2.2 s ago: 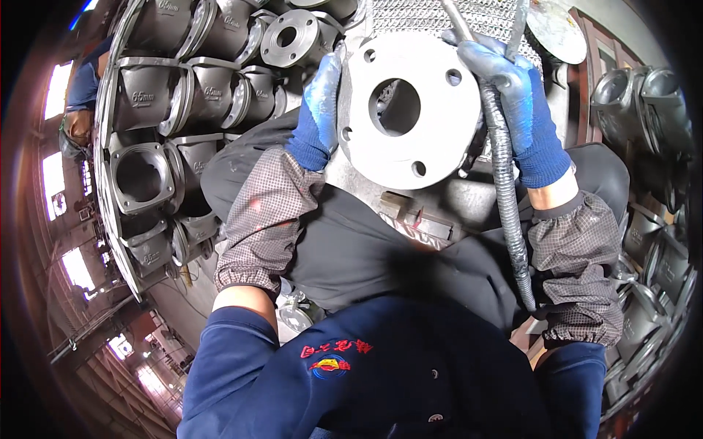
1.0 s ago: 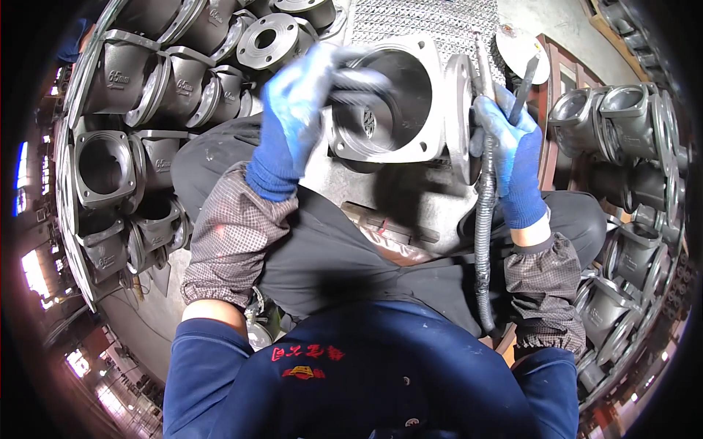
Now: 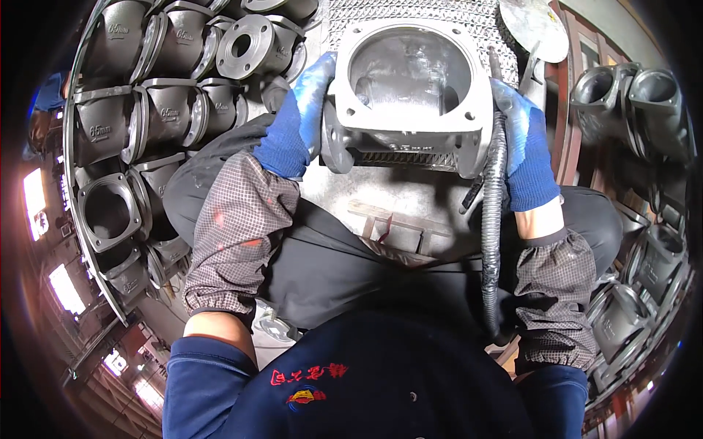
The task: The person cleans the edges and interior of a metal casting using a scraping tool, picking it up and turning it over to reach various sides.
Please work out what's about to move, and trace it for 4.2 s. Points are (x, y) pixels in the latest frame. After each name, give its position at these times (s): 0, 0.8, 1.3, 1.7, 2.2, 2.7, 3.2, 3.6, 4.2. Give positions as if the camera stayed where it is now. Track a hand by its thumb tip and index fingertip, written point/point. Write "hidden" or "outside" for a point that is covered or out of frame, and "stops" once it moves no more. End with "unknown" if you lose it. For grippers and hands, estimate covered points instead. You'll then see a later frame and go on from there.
grey flanged metal valve casting: (409, 97) (390, 98) (388, 110) (395, 116) (392, 115) (393, 117) (394, 114) stops
pen grinder with ribbed black hose: (498, 115) (485, 104) (435, 72) (419, 87) (416, 88) (414, 96) (420, 90) (418, 83) (414, 71)
thin flat metal scraper: (529, 68) (511, 70) (375, 33) (351, 65) (345, 68) (336, 75) (345, 68) (343, 65) (334, 42)
left hand: (333, 58)/(354, 55) (305, 87)/(322, 64) (317, 99)/(325, 71) (320, 114)/(317, 80) (326, 113)/(321, 81) (320, 112)/(320, 82) (323, 115)/(316, 77) (320, 116)/(316, 80) (321, 114)/(318, 83)
right hand: (494, 84)/(480, 84) (483, 96)/(473, 93) (470, 75)/(456, 48) (453, 57)/(440, 32) (465, 58)/(452, 34) (484, 58)/(473, 36) (471, 60)/(461, 45) (464, 51)/(454, 44) (410, 55)/(409, 57)

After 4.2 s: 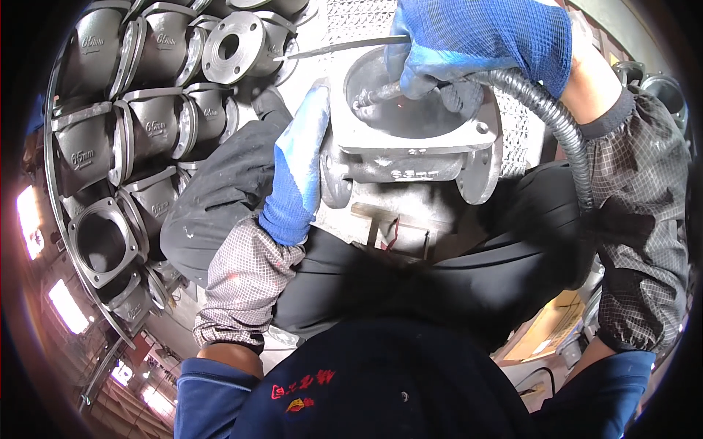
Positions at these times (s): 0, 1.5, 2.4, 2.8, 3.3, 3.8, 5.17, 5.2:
grey flanged metal valve casting: (411, 123) (412, 125) (387, 110) (400, 110) (413, 119) hidden (409, 126) (407, 125)
pen grinder with ribbed black hose: (434, 82) (488, 70) (481, 145) (491, 163) (511, 136) (548, 158) (556, 150) (550, 147)
thin flat metal scraper: (343, 46) outside (506, 75) (516, 101) (539, 80) (584, 120) (603, 121) (596, 117)
left hand: (328, 127)/(323, 91) (334, 140)/(331, 104) (326, 119)/(323, 76) (394, 152)/(313, 75) (368, 154)/(305, 69) unknown
right hand: (432, 64)/(427, 65) (475, 64)/(467, 55) (472, 101)/(465, 97) (488, 121)/(476, 115) (505, 108)/(499, 98) (551, 162)/(535, 134) (565, 150)/(542, 124) (561, 140)/(536, 120)

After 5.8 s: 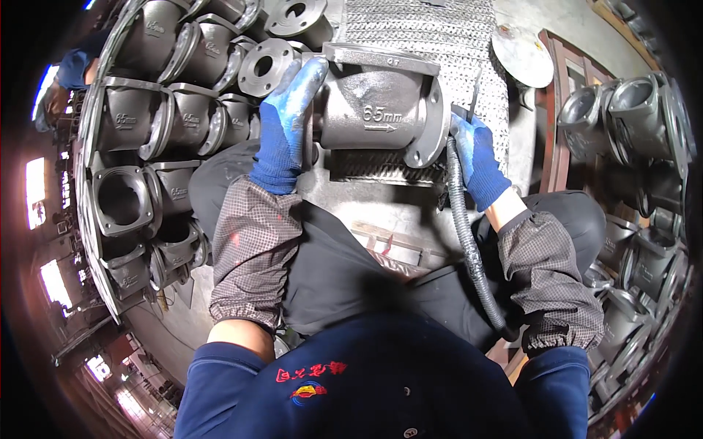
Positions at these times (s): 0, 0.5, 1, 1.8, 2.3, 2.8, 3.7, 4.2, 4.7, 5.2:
grey flanged metal valve casting: (376, 105) (369, 98) (382, 82) (389, 116) (418, 94) (403, 120) (402, 114) stops
pen grinder with ribbed black hose: (453, 148) (453, 136) (458, 136) (489, 124) (493, 142) (498, 137) (514, 105) (382, 181) (379, 183) (378, 186)
thin flat metal scraper: (475, 93) (470, 75) (476, 73) (502, 63) (506, 85) (518, 76) (558, 89) (406, 149) (398, 155) (402, 155)
left hand: (319, 98)/(327, 64) (293, 65)/(313, 62) (332, 66)/(329, 44) (310, 60)/(334, 59) (339, 31)/(358, 27) (324, 60)/(348, 62) (327, 88)/(335, 72) (336, 100)/(337, 71) (343, 101)/(339, 70) (332, 89)/(342, 72)
right hand: (447, 115)/(441, 109) (447, 94)/(435, 91) (455, 91)/(441, 91) (479, 76)/(459, 76) (488, 92)/(474, 95) (492, 92)/(473, 91) (501, 96)/(504, 75) (377, 182)/(375, 154) (373, 184)/(374, 151) (375, 191)/(374, 163)

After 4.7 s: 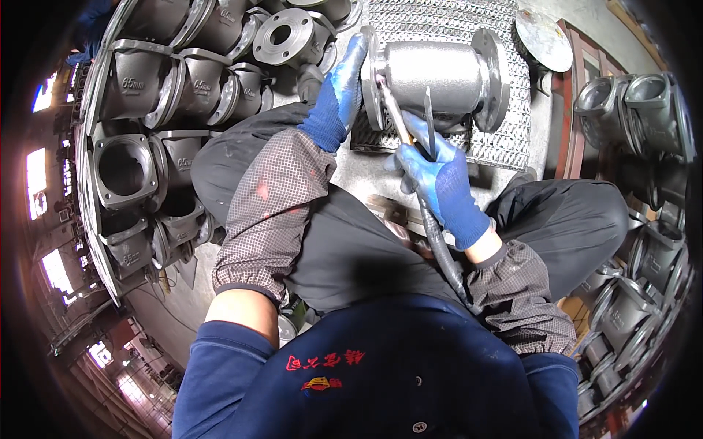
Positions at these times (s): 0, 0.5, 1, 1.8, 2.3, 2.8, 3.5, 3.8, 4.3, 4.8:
pen grinder with ribbed black hose: (409, 148) (408, 152) (421, 155) (420, 156) (410, 161) (453, 148) (436, 155) (422, 163) stops
thin flat metal scraper: (429, 121) (434, 120) (440, 129) (446, 135) (433, 146) (445, 121) (444, 124) (424, 138) (429, 143) (433, 138)
left hand: (371, 66)/(367, 35) (362, 51)/(370, 38) (358, 52)/(367, 41) (358, 51)/(376, 40) (358, 56)/(369, 42) (357, 50)/(370, 40) (364, 57)/(368, 35) (357, 57)/(359, 37) (354, 55)/(360, 38) (355, 48)/(370, 40)
right hand: (404, 148)/(404, 116) (406, 156)/(403, 128) (417, 161)/(412, 131) (416, 162)/(412, 128) (407, 166)/(407, 129) (452, 159)/(441, 129) (432, 159)/(424, 135) (417, 167)/(412, 137) (412, 171)/(410, 141) (411, 164)/(409, 135)

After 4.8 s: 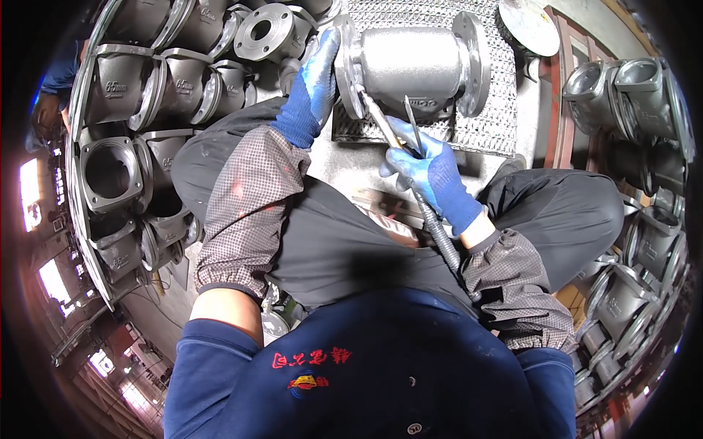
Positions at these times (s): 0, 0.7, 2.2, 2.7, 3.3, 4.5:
grey flanged metal valve casting: (411, 68) (403, 68) (397, 77) (388, 75) (405, 79) (417, 76)
pen grinder with ribbed black hose: (400, 151) (468, 111) (474, 139) (460, 137) (464, 145) (390, 148)
thin flat metal scraper: (414, 124) hidden (524, 123) (501, 126) (508, 139) (423, 112)
left hand: (331, 37)/(348, 29) (322, 40)/(345, 35) (330, 23)/(339, 18) (323, 21)/(337, 16) (336, 5)/(352, 4) (348, 9)/(360, 13)
right hand: (392, 151)/(389, 122) (465, 114)/(463, 74) (477, 138)/(465, 113) (467, 144)/(462, 119) (459, 156)/(462, 123) (387, 149)/(383, 129)

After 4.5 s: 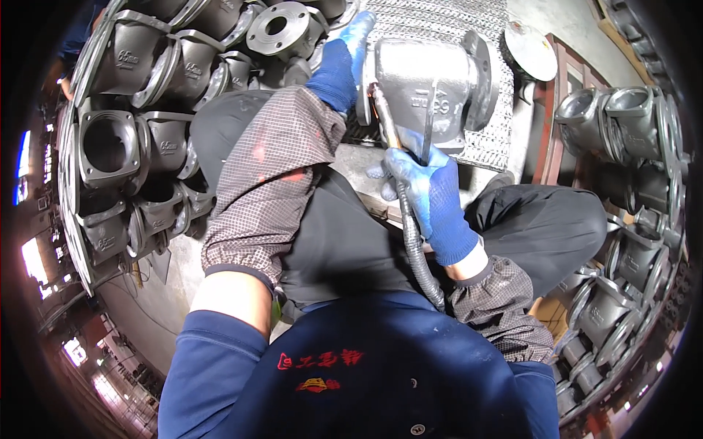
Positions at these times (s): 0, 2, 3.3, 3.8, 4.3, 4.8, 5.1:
grey flanged metal valve casting: (422, 88) (427, 54) (414, 71) (421, 68) (461, 78) (470, 89) (466, 89)
pen grinder with ribbed black hose: (395, 151) (497, 90) (487, 104) (495, 107) (549, 99) (544, 108) (537, 97)
thin flat metal scraper: (429, 121) (521, 45) (510, 55) (519, 66) (586, 82) (579, 86) (567, 74)
left hand: (367, 17)/(375, 23) (352, 88)/(352, 69) (370, 40)/(372, 12) (406, 12)/(390, 5) (490, 98)/(511, 56) (409, 80)/(422, 45) (397, 45)/(411, 55)
right hand: (394, 152)/(389, 133) (495, 54)/(490, 50) (481, 73)/(469, 84) (493, 75)/(481, 76) (552, 83)/(539, 74) (545, 90)/(536, 84) (537, 77)/(518, 72)

